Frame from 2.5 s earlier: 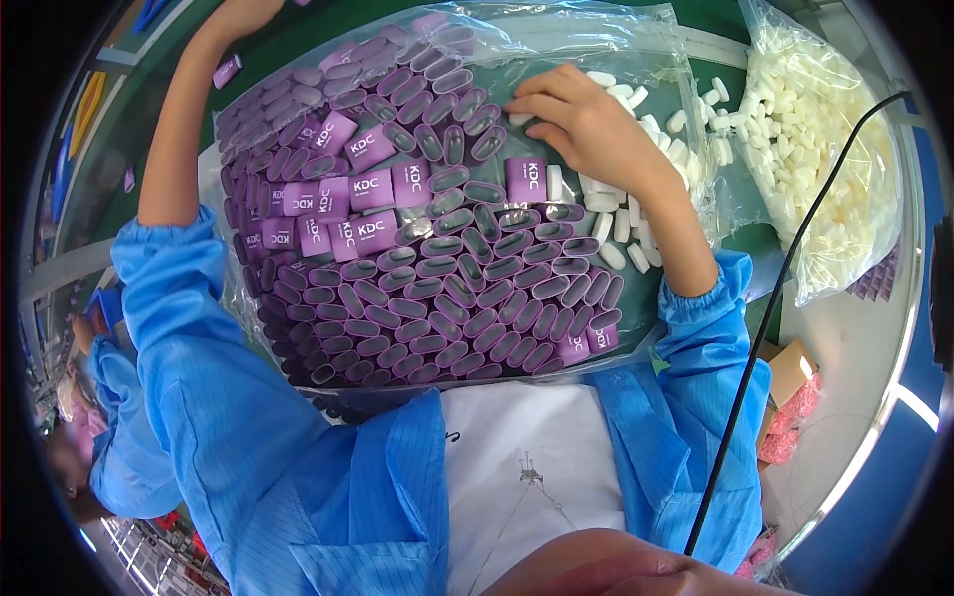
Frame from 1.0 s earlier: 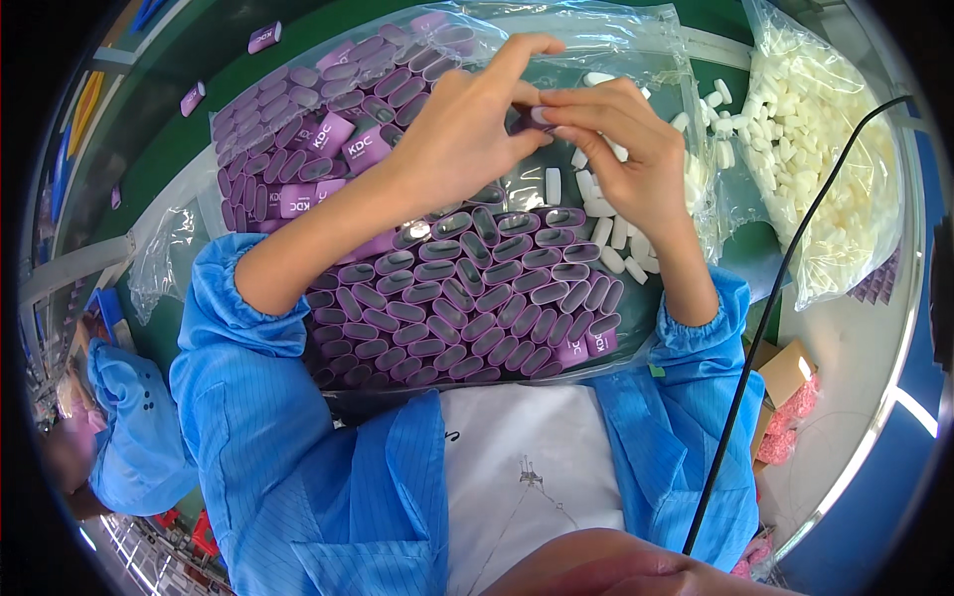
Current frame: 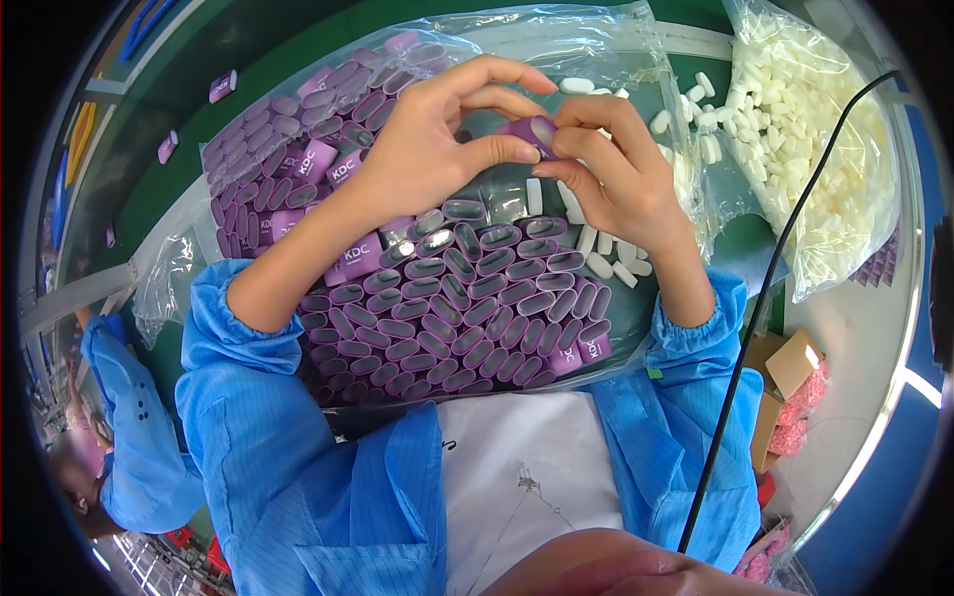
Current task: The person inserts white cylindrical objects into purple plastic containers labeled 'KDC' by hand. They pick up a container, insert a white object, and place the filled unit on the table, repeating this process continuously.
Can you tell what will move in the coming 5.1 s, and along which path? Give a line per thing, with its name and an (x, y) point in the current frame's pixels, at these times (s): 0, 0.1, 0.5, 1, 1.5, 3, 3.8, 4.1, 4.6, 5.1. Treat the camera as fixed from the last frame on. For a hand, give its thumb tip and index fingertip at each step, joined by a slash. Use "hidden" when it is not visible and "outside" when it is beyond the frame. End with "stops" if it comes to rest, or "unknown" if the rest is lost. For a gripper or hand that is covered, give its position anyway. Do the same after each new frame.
purple KDC container: (528, 139) (532, 139) (544, 134) (531, 149) (507, 120) (202, 95) stops
white oval insert: (543, 131) (541, 130) (537, 126) (531, 120) (525, 114) hidden hidden hidden hidden hidden
purple KDC container: hidden hidden hidden hidden hidden (471, 136) (473, 154) (478, 153) (481, 147) (444, 65)
white oval insert: hidden hidden hidden hidden hidden (528, 129) (516, 151) (518, 144) (516, 137) (470, 58)
left hand: (526, 159)/(545, 82) (517, 175)/(550, 91) (526, 152)/(554, 87) (512, 151)/(544, 105) (485, 102)/(510, 57) (500, 155)/(499, 100) (497, 167)/(508, 112) (499, 170)/(501, 103) (504, 162)/(506, 103) (467, 80)/(454, 53)
right hand: (538, 169)/(554, 144) (549, 165)/(572, 139) (556, 156)/(568, 95) (545, 178)/(559, 125) (549, 147)/(584, 96) (537, 146)/(540, 127) (529, 168)/(531, 153) (539, 158)/(539, 144) (541, 164)/(543, 137) (559, 299)/(535, 288)

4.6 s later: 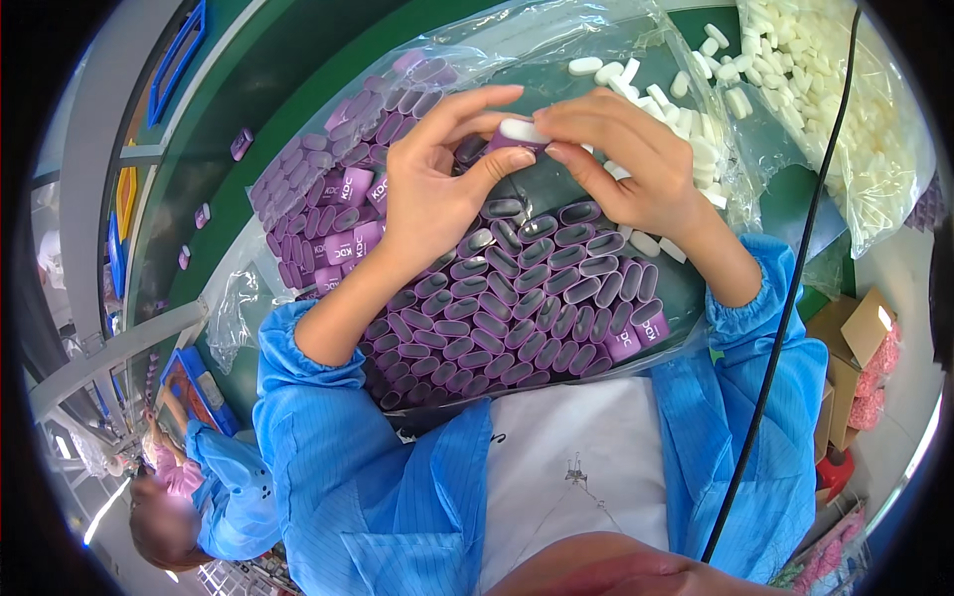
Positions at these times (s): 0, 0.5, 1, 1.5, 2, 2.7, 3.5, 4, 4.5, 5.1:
purple KDC container: (511, 145) (417, 93) (265, 147) (217, 174) stops
white oval insert: (523, 131) (458, 67) hidden hidden hidden hidden hidden hidden hidden hidden
purple KDC container: hidden hidden hidden hidden hidden hidden hidden (556, 208) (571, 179) (567, 169)
white oval insert: hidden hidden hidden hidden hidden hidden hidden (651, 245) (689, 227) (579, 158)
left hand: (521, 157)/(509, 100) (463, 88)/(443, 66) (338, 64)/(320, 45) outside/(544, 594) outside outside/(449, 593) (538, 500)/(523, 456) (538, 217)/(544, 180) (544, 181)/(563, 138) (557, 184)/(562, 152)
right hand: (553, 152)/(542, 126) (586, 285)/(555, 276) (680, 501)/(633, 508) (735, 541)/(710, 551) (687, 572)/(680, 566) (634, 568)/(636, 539) (733, 586)/(734, 587) (664, 255)/(667, 248) (684, 245)/(688, 233) (592, 169)/(587, 158)

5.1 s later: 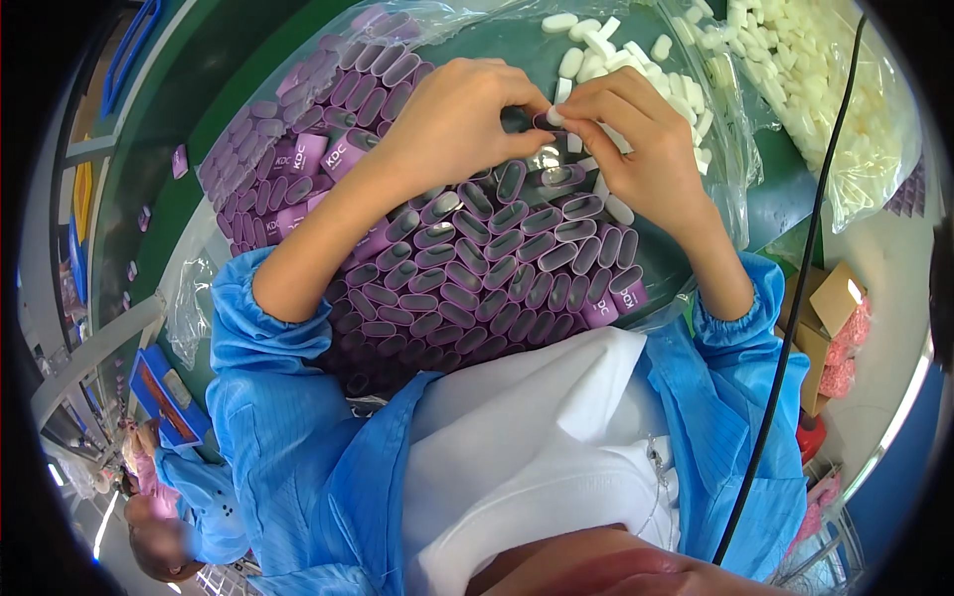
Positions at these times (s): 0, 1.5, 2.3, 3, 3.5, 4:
purple KDC container: (546, 124) (525, 128) (399, 62) (276, 24) stops
purple KDC container: hidden hidden (447, 88) (479, 86) (499, 101) (503, 104)
white oval insert: hidden hidden hidden (552, 69) (511, 99) (518, 101)
left hand: (531, 142)/(536, 109) (528, 144)/(531, 131) outside (475, 106)/(487, 74) (516, 122)/(539, 61) (529, 126)/(539, 60)
right hand: (569, 127)/(565, 115) (578, 150)/(566, 125) (581, 98)/(552, 85) (564, 89)/(561, 75) (534, 112)/(522, 100) (551, 117)/(535, 95)

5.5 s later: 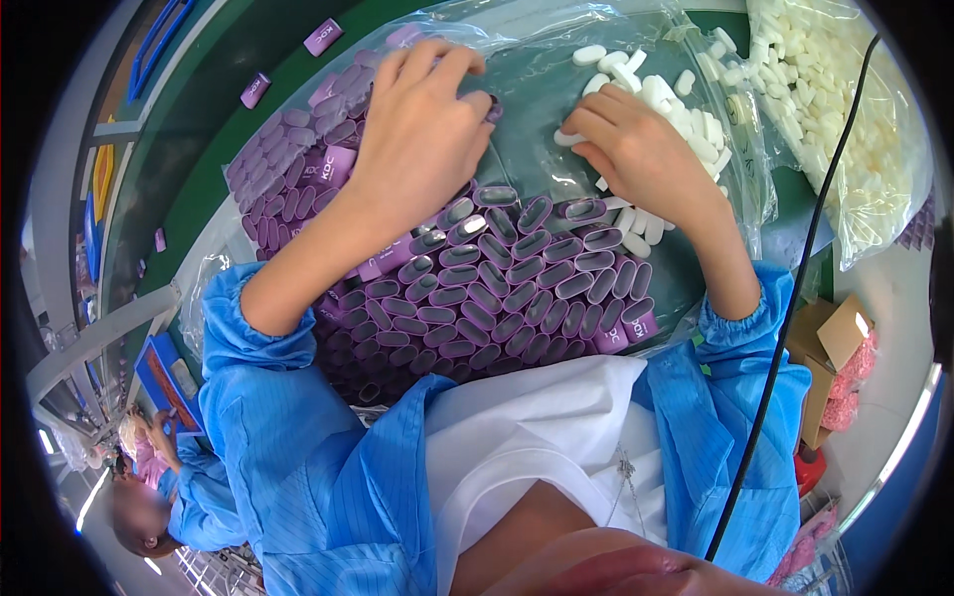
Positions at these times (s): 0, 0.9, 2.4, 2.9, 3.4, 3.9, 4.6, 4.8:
purple KDC container: (489, 109) (535, 131) hidden (219, 136) stops
white oval insert: (569, 136) (544, 130) hidden hidden hidden hidden hidden hidden
purple KDC container: hidden hidden hidden (541, 143) (546, 174) (549, 136) (536, 124) (542, 128)
white oval insert: hidden hidden (581, 155) (591, 121) (579, 132) (599, 116) (547, 121) (554, 120)
left hand: (486, 128)/(473, 117) (544, 147)/(560, 81) (394, 24)/outside (529, 140)/(533, 126) (530, 178)/(556, 151) (523, 152)/(561, 136) (529, 135)/(545, 117) (528, 136)/(546, 115)
right hand: (585, 146)/(577, 131) (562, 142)/(550, 129) (592, 167)/(573, 150) (589, 137)/(586, 116) (589, 147)/(586, 132) (605, 136)/(602, 116) (558, 124)/(552, 113) (575, 128)/(569, 111)

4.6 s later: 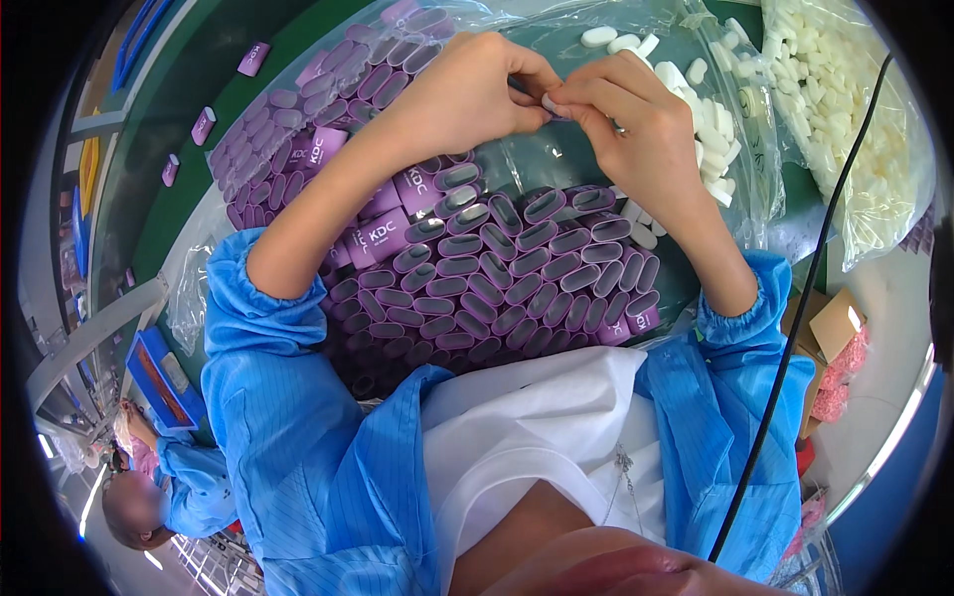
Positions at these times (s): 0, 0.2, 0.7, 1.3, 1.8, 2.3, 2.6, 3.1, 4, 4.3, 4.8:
purple KDC container: (546, 106) (550, 111) (557, 119) (549, 102) (288, 22) (169, 170) stops
purple KDC container: hidden hidden hidden hidden (430, 78) (461, 76) (552, 70) (533, 91) (548, 100) stops
white oval insert: (598, 37) (598, 37) (598, 37) (598, 37) (584, 31) (565, 60) (585, 54) (546, 91) stops
left hand: (533, 116)/(550, 98) (532, 118)/(552, 96) (535, 123)/(551, 102) (529, 94)/(544, 71) (284, 5)/outside (460, 65)/(483, 36) (527, 69)/(539, 38) (540, 112)/(534, 83) stops
right hand: (566, 106)/(561, 94) (583, 111)/(578, 93) (595, 129)/(569, 105) (610, 101)/(596, 76) (587, 30)/(586, 16) (564, 76)/(567, 53) (584, 69)/(578, 44) (561, 96)/(555, 80) (579, 100)/(566, 84) (570, 110)/(556, 93) (583, 106)/(566, 83)

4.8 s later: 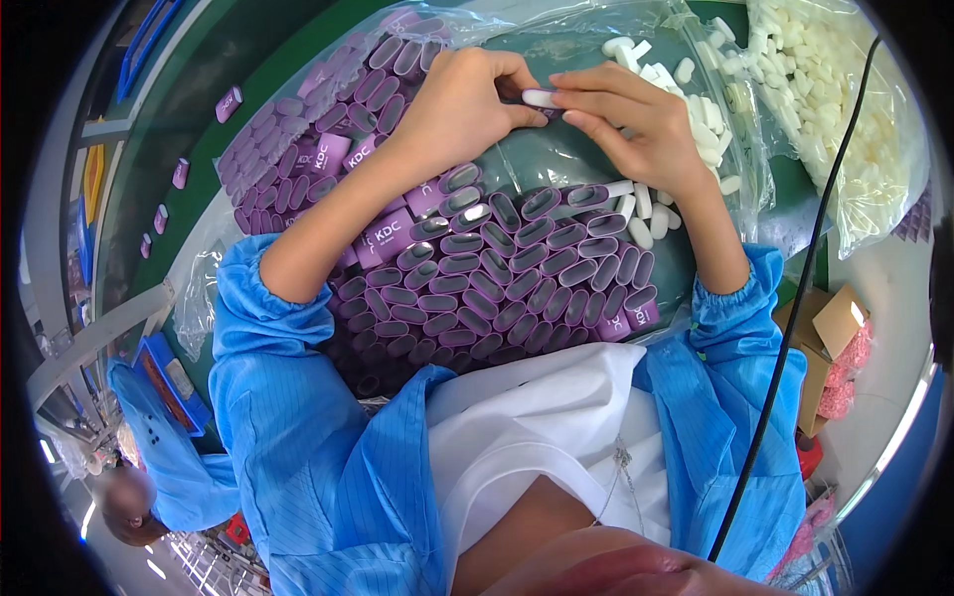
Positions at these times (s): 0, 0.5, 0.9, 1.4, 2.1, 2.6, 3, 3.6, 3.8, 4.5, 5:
purple KDC container: (541, 107) (320, 22) (267, 64) stops
purple KDC container: hidden (432, 153) (430, 137) (521, 104) (534, 112) (536, 109) (326, 20) (316, 30) stops
white oval insert: hidden hidden (606, 78) (546, 101) (539, 101) (542, 104) hidden hidden hidden hidden hidden
purple KDC container: hidden (452, 140) (456, 140) (547, 123) (546, 165) (546, 165) (546, 165) (545, 170) (532, 94) (536, 103) (537, 105)
white oval insert: hidden hidden hidden hidden hidden hidden (562, 84) (595, 66) (583, 65) (543, 94) (540, 96)
left hand: (539, 118)/(533, 95) (308, 19)/outside (440, 139)/(454, 107) (533, 124)/(539, 94) (532, 123)/(536, 96) (535, 122)/(540, 97) (318, 13)/(326, 6) (507, 166)/(557, 154) (530, 118)/(547, 89) (543, 119)/(539, 95) (545, 118)/(543, 98)
right hand: (576, 108)/(559, 86) (626, 108)/(613, 93) (612, 92)/(597, 68) (566, 111)/(555, 95) (568, 109)/(555, 96) (582, 108)/(565, 85) (558, 96)/(565, 81) (596, 74)/(587, 55) (589, 82)/(584, 60) (572, 106)/(562, 92) (569, 116)/(548, 96)

